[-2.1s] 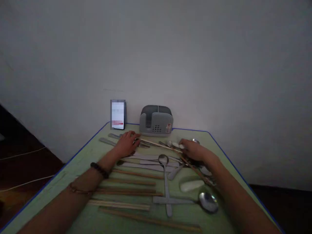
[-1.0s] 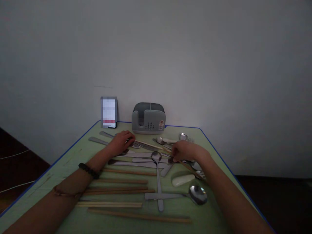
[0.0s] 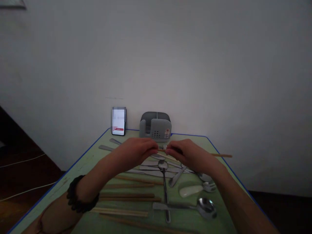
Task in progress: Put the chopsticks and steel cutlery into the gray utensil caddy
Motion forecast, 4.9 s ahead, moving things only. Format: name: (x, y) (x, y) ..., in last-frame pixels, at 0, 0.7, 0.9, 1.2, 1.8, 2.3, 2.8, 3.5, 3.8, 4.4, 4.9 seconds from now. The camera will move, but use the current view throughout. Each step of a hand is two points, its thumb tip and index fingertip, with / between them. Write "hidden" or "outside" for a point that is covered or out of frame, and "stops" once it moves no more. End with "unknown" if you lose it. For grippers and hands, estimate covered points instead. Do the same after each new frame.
brown wooden chopstick: (194, 153) (194, 134) (191, 132) (183, 123) (186, 113) (184, 106) (163, 106) (159, 112) stops
left hand: (156, 150)/(156, 151) (159, 125)/(156, 129) (158, 123)/(153, 130) (159, 130)/(154, 136) (162, 117)/(159, 122) (154, 130)/(154, 122) (153, 134)/(155, 119) (153, 134)/(154, 118) (153, 132)/(154, 119) (144, 158)/(144, 155) (139, 156)/(136, 156)
right hand: (166, 150)/(168, 155) (176, 132)/(178, 137) (174, 129)/(175, 137) (167, 129)/(165, 129) (180, 111)/(176, 108) (185, 107)/(185, 104) (163, 105)/(162, 104) (168, 124)/(168, 124) (175, 149)/(174, 147) (160, 184)/(159, 176) (153, 231)/(146, 197)

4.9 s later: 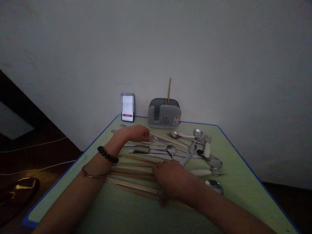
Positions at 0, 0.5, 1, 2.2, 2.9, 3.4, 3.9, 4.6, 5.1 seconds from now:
tan wooden chopstick: (157, 197) (162, 171) (165, 163) (168, 120) (174, 124) (175, 140) (180, 117) (192, 113) (200, 103)
tan wooden chopstick: (142, 159) (147, 157) (148, 152) stops
tan wooden chopstick: (136, 164) (141, 159) (144, 154) stops
dark brown wooden chopstick: (131, 171) (140, 161) (143, 155) stops
dark brown wooden chopstick: (135, 175) (143, 164) (146, 159) stops
pair of pale chopsticks: (132, 185) (139, 165) (140, 162) stops
left hand: (149, 140)/(146, 140) (149, 154)/(151, 149) (148, 156)/(152, 152) (149, 113)/(145, 112) (150, 107)/(151, 112) (159, 106)/(156, 112) (161, 119)/(159, 119) (163, 126)/(163, 127) (160, 121)/(158, 128)
right hand: (163, 203)/(156, 175) (174, 174)/(172, 165) (174, 165)/(171, 163) (187, 129)/(188, 136) (178, 129)/(177, 135) (168, 136)/(167, 140) (182, 121)/(181, 121) (180, 117)/(181, 116) (206, 97)/(200, 102)

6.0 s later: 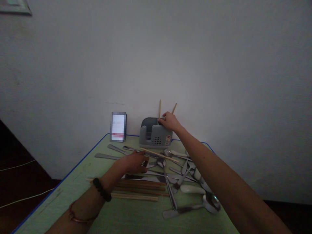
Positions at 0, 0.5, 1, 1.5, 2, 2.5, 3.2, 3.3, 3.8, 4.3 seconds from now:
tan wooden chopstick: (170, 118) (173, 122) stops
tan wooden chopstick: (139, 181) (139, 181) (139, 181) (139, 181) (139, 182) (154, 169) (156, 157) (157, 156) (158, 151) (161, 151)
tan wooden chopstick: (135, 183) (135, 183) (135, 183) (135, 183) (135, 185) (152, 171) (153, 160) (154, 159) (148, 179) (148, 179)
left hand: (145, 170)/(147, 165) (145, 172)/(147, 165) (139, 166)/(140, 165) (134, 175)/(138, 171) (134, 181)/(139, 179) (146, 174)/(143, 179) (153, 158)/(154, 161) (153, 159)/(153, 163) (146, 149)/(147, 152) (147, 150)/(149, 153)
right hand: (159, 120)/(162, 117) (172, 124)/(170, 125) (167, 165)/(166, 166) (160, 195)/(155, 181) (165, 190)/(163, 179) (169, 166)/(174, 173) (169, 155)/(174, 161) (169, 156)/(173, 162) (176, 156)/(179, 159) (172, 153)/(173, 156)

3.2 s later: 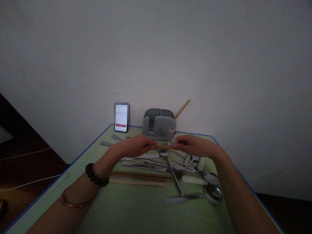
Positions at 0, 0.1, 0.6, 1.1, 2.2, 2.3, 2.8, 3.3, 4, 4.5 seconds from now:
tan wooden chopstick: (158, 146) (160, 144) (161, 140) (165, 139) (187, 143) (188, 143) (190, 140) (186, 135) (186, 136) (178, 131)
tan wooden chopstick: (156, 148) (157, 147) (151, 167) stops
left hand: (156, 147)/(157, 151) (156, 148)/(156, 152) (149, 138)/(150, 141) (150, 139)/(152, 142) (154, 134)/(152, 134) (153, 135)/(154, 135) (152, 141)/(153, 143) (155, 141)/(155, 142) (152, 122)/(153, 123) (154, 127)/(154, 134)
right hand: (173, 145)/(178, 151) (172, 145)/(177, 152) (180, 146)/(183, 149) (175, 142)/(177, 146) (167, 138)/(169, 144) (168, 138)/(169, 143) (167, 139)/(168, 143) (172, 139)/(170, 140) (170, 131)/(166, 134) (181, 118)/(182, 118)

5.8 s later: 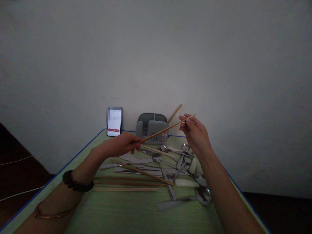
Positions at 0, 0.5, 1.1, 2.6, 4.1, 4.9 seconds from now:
tan wooden chopstick: (167, 129) (185, 115) (176, 112) (171, 123) stops
tan wooden chopstick: (143, 172) (143, 172) (143, 172) (143, 172) (157, 141) (160, 137)
left hand: (140, 146)/(142, 150) (144, 135)/(142, 139) (141, 138)/(144, 122) (138, 156)/(142, 142) (144, 141)/(139, 146) (145, 136)/(139, 141)
right hand: (185, 117)/(185, 116) (200, 110)/(199, 111) (177, 110)/(175, 109) (174, 128)/(173, 135) (168, 144)/(168, 147) (173, 137)/(176, 145)

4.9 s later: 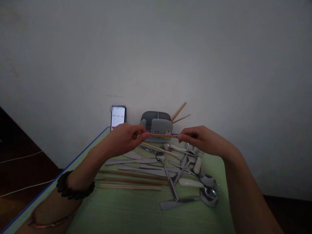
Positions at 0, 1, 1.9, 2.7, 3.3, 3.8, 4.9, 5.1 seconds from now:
tan wooden chopstick: (165, 136) (182, 135) (177, 143) (191, 143) (162, 139) (162, 143) (182, 117) (181, 117)
left hand: (149, 135)/(143, 139) (149, 134)/(150, 133) (148, 142)/(149, 143) (153, 147)/(153, 149) (139, 138)/(135, 142) (144, 142)/(137, 148) (146, 141)/(141, 148) (146, 144)/(139, 151)
right hand: (178, 137)/(180, 144) (176, 135)/(172, 135) (166, 143)/(167, 149) (166, 145)/(165, 148) (177, 138)/(180, 149) (174, 143)/(174, 149) (180, 119)/(179, 124) (176, 119)/(177, 125)

